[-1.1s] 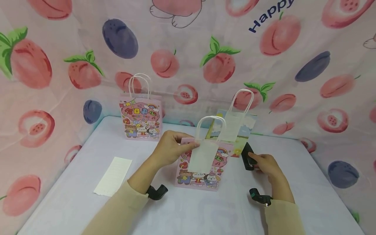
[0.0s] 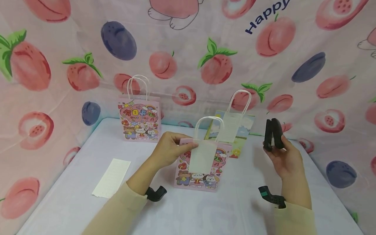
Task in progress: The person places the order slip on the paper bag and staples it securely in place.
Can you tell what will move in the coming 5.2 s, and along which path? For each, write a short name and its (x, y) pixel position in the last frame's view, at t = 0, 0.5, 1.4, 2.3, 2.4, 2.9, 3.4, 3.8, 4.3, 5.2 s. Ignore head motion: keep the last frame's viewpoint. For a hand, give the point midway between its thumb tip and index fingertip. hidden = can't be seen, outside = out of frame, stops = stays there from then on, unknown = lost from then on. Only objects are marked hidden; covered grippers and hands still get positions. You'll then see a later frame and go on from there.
black stapler: (273, 134) (269, 134) (257, 133) (232, 142) (231, 142) (229, 143) (226, 139) (223, 140) stops
pink cartoon paper bag with white slip: (201, 164) (201, 164) (202, 166) (203, 166) (203, 166) (204, 168) stops
left hand: (198, 146) (198, 146) (200, 147) (202, 147) (202, 147) (204, 149) (205, 151) (205, 151) (204, 150) (213, 153)

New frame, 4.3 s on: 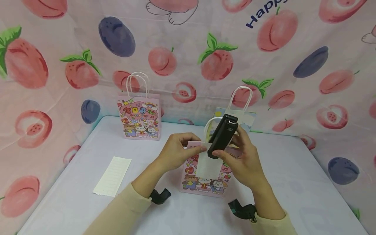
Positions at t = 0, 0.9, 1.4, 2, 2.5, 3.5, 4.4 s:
black stapler: (223, 136) (222, 136) (223, 137) (223, 135) (223, 137) (241, 131) (261, 124)
left hand: (205, 148) (214, 151) (215, 151) (215, 151) (214, 151) (208, 149) (206, 148)
right hand: (221, 138) (219, 139) (219, 142) (218, 142) (219, 142) (237, 132) (260, 122)

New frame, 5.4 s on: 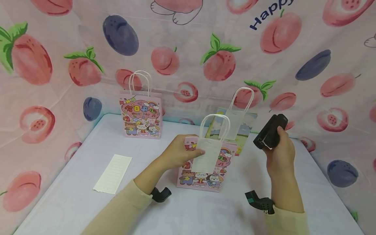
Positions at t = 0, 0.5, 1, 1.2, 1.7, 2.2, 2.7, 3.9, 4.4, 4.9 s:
black stapler: (271, 132) (272, 136) (269, 140) (265, 145) (256, 156) (251, 161) (251, 162) (257, 166) stops
left hand: (207, 148) (207, 149) (207, 148) (208, 149) (208, 149) (208, 148) (208, 149) (195, 158) (190, 153) (185, 143)
right hand: (279, 124) (273, 128) (273, 135) (268, 140) (257, 151) (255, 155) (254, 159) (253, 148) (243, 145) (238, 147)

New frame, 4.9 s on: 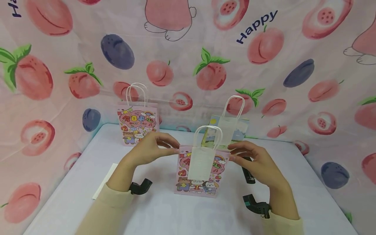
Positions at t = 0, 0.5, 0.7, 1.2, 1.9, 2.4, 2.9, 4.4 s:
pink cartoon paper bag with white slip: (201, 170) (201, 171) (201, 171) (200, 171) (201, 169) (200, 169) (201, 170) (195, 160)
left hand: (180, 150) (180, 150) (181, 150) (181, 149) (182, 148) (182, 156) (181, 165) (178, 164)
right hand: (230, 152) (228, 154) (227, 155) (227, 155) (225, 156) (221, 161) (219, 166) (210, 166)

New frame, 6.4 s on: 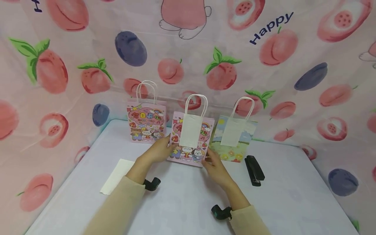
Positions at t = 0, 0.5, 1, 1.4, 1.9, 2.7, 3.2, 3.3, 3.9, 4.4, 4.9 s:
pink cartoon paper bag with white slip: (190, 138) (189, 137) (190, 133) (191, 130) (193, 130) stops
left hand: (177, 139) (173, 145) (172, 143) (173, 140) (175, 140) (178, 142) (150, 144) (145, 144) (131, 137) (132, 130) (133, 130)
right hand: (202, 152) (200, 151) (202, 149) (203, 149) (203, 150) (202, 147) (191, 151) (189, 152) (170, 143) (164, 135) (162, 135)

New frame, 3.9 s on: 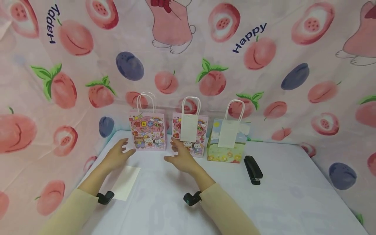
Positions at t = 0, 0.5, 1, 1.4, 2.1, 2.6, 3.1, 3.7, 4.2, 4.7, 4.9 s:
pink cartoon paper bag without slip: (148, 132) (148, 132) (147, 132) (146, 134) (150, 141) (161, 146) (179, 156) (198, 167) (202, 169) stops
left hand: (133, 144) (134, 137) (135, 137) (131, 138) (133, 144) (144, 150) (160, 158) (179, 165) (183, 160) (189, 153) (188, 154)
right hand: (169, 146) (163, 140) (162, 140) (163, 140) (170, 142) (183, 145) (199, 150) (214, 161) (218, 162) (221, 158) (222, 159)

